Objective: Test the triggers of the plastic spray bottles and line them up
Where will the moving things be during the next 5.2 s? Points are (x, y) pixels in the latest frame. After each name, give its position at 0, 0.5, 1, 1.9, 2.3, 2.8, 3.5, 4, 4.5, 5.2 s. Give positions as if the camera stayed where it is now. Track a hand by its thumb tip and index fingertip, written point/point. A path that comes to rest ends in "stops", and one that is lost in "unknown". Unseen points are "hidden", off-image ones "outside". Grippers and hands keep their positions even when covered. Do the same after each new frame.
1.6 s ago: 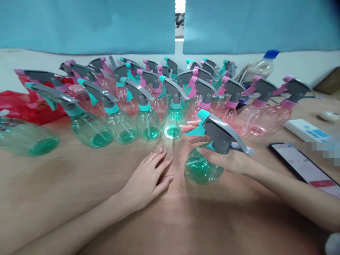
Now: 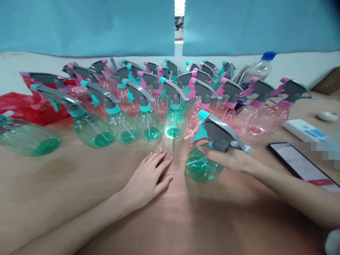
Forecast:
right hand: (201, 149)/(191, 143) (199, 148)/(185, 141) (192, 147)/(182, 125) (197, 148)/(185, 130) (198, 149)/(186, 130) (202, 150)/(183, 127) (202, 149)/(197, 144) (197, 150)/(183, 125) (197, 150)/(180, 127) (196, 149)/(182, 124)

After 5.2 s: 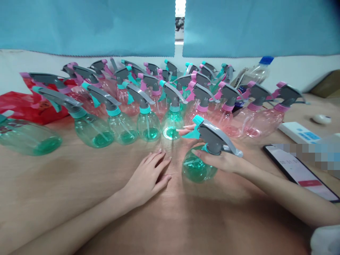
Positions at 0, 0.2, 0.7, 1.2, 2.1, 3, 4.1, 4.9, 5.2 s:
green spray bottle with grey trigger head: (203, 157) (203, 157) (203, 156) (201, 157) (39, 193) (54, 135) (53, 129) stops
green spray bottle with grey trigger head: (89, 124) (89, 124) (89, 124) (89, 124) (89, 124) (88, 129) (115, 163) (188, 170) (196, 165)
left hand: (169, 175)/(171, 160) (169, 175)/(171, 160) (169, 174)/(171, 160) (169, 173)/(171, 158) (62, 200)/(39, 179) (62, 142)/(42, 132) (119, 187)/(105, 157) (198, 205)/(186, 159) (187, 194)/(185, 154)
right hand: (194, 151)/(180, 128) (194, 152)/(181, 129) (198, 152)/(193, 147) (193, 153)/(182, 136) outside (54, 115)/(76, 106) (71, 159)/(102, 159) (174, 166)/(175, 145) (195, 159)/(183, 141)

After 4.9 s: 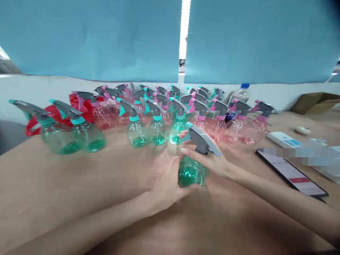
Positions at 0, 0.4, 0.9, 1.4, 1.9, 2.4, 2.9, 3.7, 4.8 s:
green spray bottle with grey trigger head: (193, 164) (200, 160) (204, 155) stops
left hand: (203, 189)/(191, 152) (193, 187)/(190, 152) (182, 182)/(181, 160) (181, 179)/(180, 158) (182, 177)/(180, 159) stops
right hand: (183, 151)/(183, 137) (198, 150)/(189, 135) (201, 145)/(196, 140) (201, 144)/(193, 138) (200, 146)/(193, 130) (200, 145)/(189, 126) (199, 145)/(189, 128) (201, 145)/(193, 139) (198, 145)/(187, 130)

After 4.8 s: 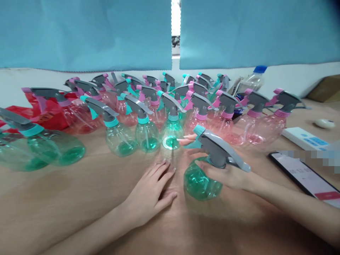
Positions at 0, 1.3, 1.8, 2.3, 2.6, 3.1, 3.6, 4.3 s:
right hand: (198, 164)/(181, 144) (198, 164)/(185, 141) (202, 165)/(188, 151) (201, 165)/(200, 156) (202, 165)/(191, 152) (199, 163)/(187, 137) (200, 163)/(186, 138) (202, 163)/(189, 144)

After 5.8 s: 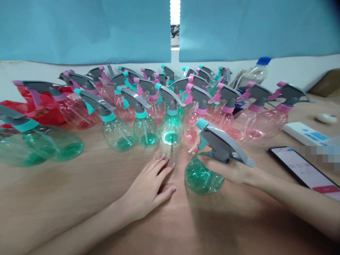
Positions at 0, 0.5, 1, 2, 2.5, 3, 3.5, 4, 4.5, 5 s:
green spray bottle with grey trigger head: (208, 166) (208, 166) (208, 166) (208, 166) (208, 166) (208, 166) (207, 165) (206, 165) (190, 174) (94, 184)
right hand: (201, 158)/(199, 153) (200, 158)/(182, 135) (200, 158)/(184, 130) (202, 159)/(188, 137) (203, 159)/(191, 148) (202, 158)/(200, 150) unknown

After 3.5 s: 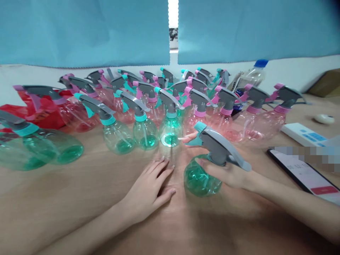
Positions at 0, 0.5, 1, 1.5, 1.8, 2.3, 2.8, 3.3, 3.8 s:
green spray bottle with grey trigger head: (206, 168) (205, 168) (189, 176) (95, 187) (63, 170) (83, 145) (84, 140) (83, 137) (83, 137)
green spray bottle with grey trigger head: (116, 132) (116, 132) (116, 132) (116, 132) (116, 132) (116, 132) (114, 136) (116, 151) (160, 161)
left hand: (174, 190)/(174, 169) (175, 190)/(175, 169) (171, 191)/(171, 165) (107, 200)/(89, 170) (77, 181)/(62, 159) (86, 158)/(69, 142) (87, 152)/(71, 136) (85, 177)/(76, 148) (165, 183)/(150, 153)

